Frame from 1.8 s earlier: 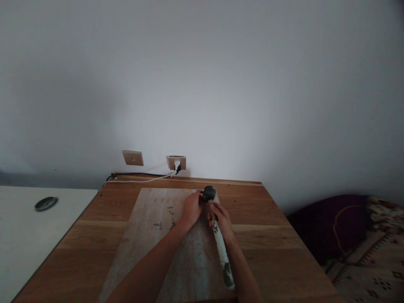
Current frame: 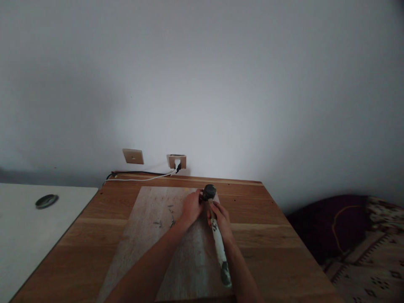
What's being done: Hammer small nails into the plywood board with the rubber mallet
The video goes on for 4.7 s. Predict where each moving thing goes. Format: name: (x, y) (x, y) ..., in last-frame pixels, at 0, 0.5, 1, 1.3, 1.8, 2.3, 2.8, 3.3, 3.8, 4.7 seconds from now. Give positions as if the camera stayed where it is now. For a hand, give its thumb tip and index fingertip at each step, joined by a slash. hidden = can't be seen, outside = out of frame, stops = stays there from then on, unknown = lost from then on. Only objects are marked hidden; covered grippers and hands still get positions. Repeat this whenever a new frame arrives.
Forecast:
black rubber mallet with white handle: (216, 231) (216, 231) (216, 230) (216, 231) (216, 231) (216, 230) (218, 231) (208, 229) (204, 233) (203, 233)
left hand: (202, 203)/(206, 194) (173, 200)/(174, 198) (168, 207)/(168, 206) (169, 208)/(173, 207) (194, 199)/(198, 199) (194, 199)/(197, 199) (193, 201)/(198, 199) (193, 201)/(198, 194) stops
right hand: (211, 203)/(209, 206) (211, 202)/(211, 207) (211, 203)/(210, 207) (211, 203)/(210, 208) (211, 202)/(210, 206) (211, 202)/(210, 207) (211, 203)/(210, 206) (202, 201)/(200, 205) (200, 205)/(197, 208) (199, 206)/(197, 209)

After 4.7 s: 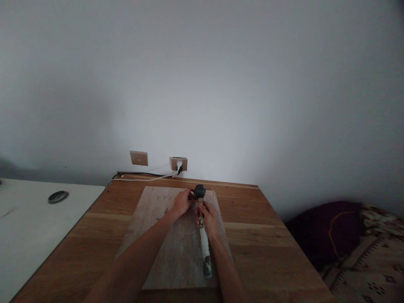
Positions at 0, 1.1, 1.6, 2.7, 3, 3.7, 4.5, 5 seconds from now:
left hand: (192, 201)/(197, 193) (158, 211)/(170, 210) (170, 208)/(176, 207) (187, 200)/(191, 197) (187, 201)/(192, 189) (172, 217)/(178, 218) (180, 198)/(184, 198) (181, 199)/(185, 194)
right hand: (199, 202)/(197, 206) (199, 204)/(198, 208) (200, 202)/(198, 207) (195, 201)/(194, 206) (192, 201)/(192, 209) (195, 202)/(194, 205) (194, 201)/(193, 207) (190, 200)/(189, 204)

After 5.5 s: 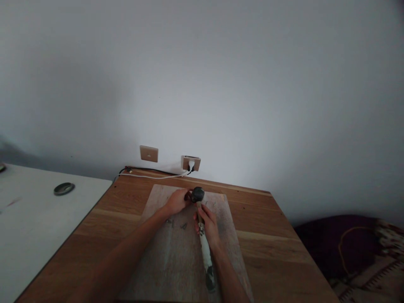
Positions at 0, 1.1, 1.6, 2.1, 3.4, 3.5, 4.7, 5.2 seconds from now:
black rubber mallet with white handle: (203, 234) (203, 236) (202, 234) (203, 234) (195, 232) (195, 232) (198, 233) (193, 232)
left hand: (189, 202)/(194, 193) (165, 217)/(169, 219) (182, 198)/(186, 198) (183, 201)/(187, 199) (183, 201)/(188, 193) (182, 201)/(187, 193) (177, 199)/(180, 199) (177, 201)/(182, 195)
right hand: (198, 207)/(195, 212) (199, 208)/(197, 213) (198, 208)/(195, 210) (198, 207)/(195, 208) (189, 206)/(187, 209) (189, 206)/(188, 209) (195, 206)/(191, 206) (187, 205)/(185, 207)

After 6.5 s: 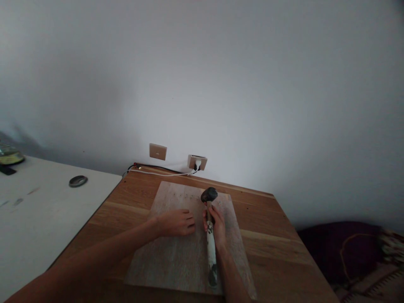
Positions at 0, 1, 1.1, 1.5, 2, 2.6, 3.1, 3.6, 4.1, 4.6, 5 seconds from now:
black rubber mallet with white handle: (210, 232) (210, 234) (210, 234) (198, 226) (190, 224) (216, 237) (209, 237) (202, 237) (194, 229) (185, 226) (200, 242)
left hand: (192, 228)/(190, 231) (179, 195)/(182, 197) (179, 195)/(183, 197) (179, 196)/(183, 190) (178, 197)/(182, 189) (193, 229)/(192, 230) (179, 199)/(183, 199) (173, 194)/(176, 194) (173, 195)/(177, 192) (171, 195)/(176, 186) (170, 194)/(175, 188)
right hand: (208, 207)/(205, 212) (206, 207)/(204, 213) (206, 207)/(204, 214) (191, 201)/(190, 204) (182, 199)/(181, 201) (214, 208)/(209, 209) unknown

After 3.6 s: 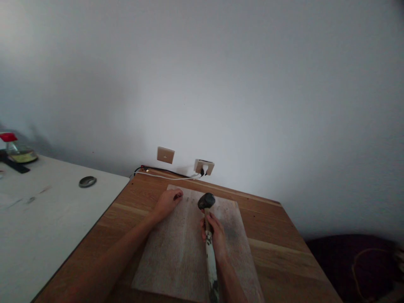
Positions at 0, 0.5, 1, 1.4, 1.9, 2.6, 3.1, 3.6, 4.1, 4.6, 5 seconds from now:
black rubber mallet with white handle: (210, 243) (201, 235) (192, 231) (207, 249) (203, 240) stops
plywood board: (198, 240) (198, 240) (198, 240) (198, 240) (197, 240) (274, 262) (267, 260) (208, 251) (204, 249) stops
left hand: (180, 198)/(183, 198) (180, 198)/(184, 196) (178, 198)/(183, 189) (177, 197)/(182, 192) (168, 198)/(168, 193) (241, 239)/(240, 229) (242, 257)/(238, 244) (168, 234)/(171, 229) (180, 205)/(185, 203) (188, 191)/(185, 195) (190, 208)/(189, 207)
right hand: (206, 214)/(203, 222) (196, 205)/(192, 205) (184, 201)/(183, 206) (215, 221)/(212, 220) (223, 257)/(220, 249) outside/(318, 287) outside (280, 280)/(274, 267) (232, 212)/(230, 215) (220, 211)/(225, 213) (226, 200)/(226, 205)

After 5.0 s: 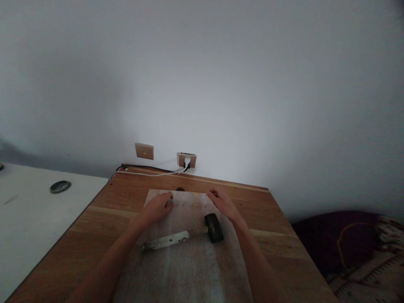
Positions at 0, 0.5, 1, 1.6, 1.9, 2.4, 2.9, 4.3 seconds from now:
bunch of small nails: (186, 204) (186, 204) (186, 204) hidden hidden hidden (180, 209) (180, 230)
left hand: (171, 205)/(171, 204) (171, 203)/(169, 206) (171, 192)/(168, 199) (180, 197)/(175, 204) (175, 192)/(176, 200) (187, 198)/(184, 204) (181, 197)/(183, 195) (139, 256)/(142, 244)
right hand: (207, 193)/(208, 198) (197, 201)/(200, 204) (201, 196)/(204, 201) (188, 204)/(190, 205) (200, 183)/(198, 192) (205, 192)/(207, 201) (187, 192)/(179, 199) (220, 252)/(220, 241)

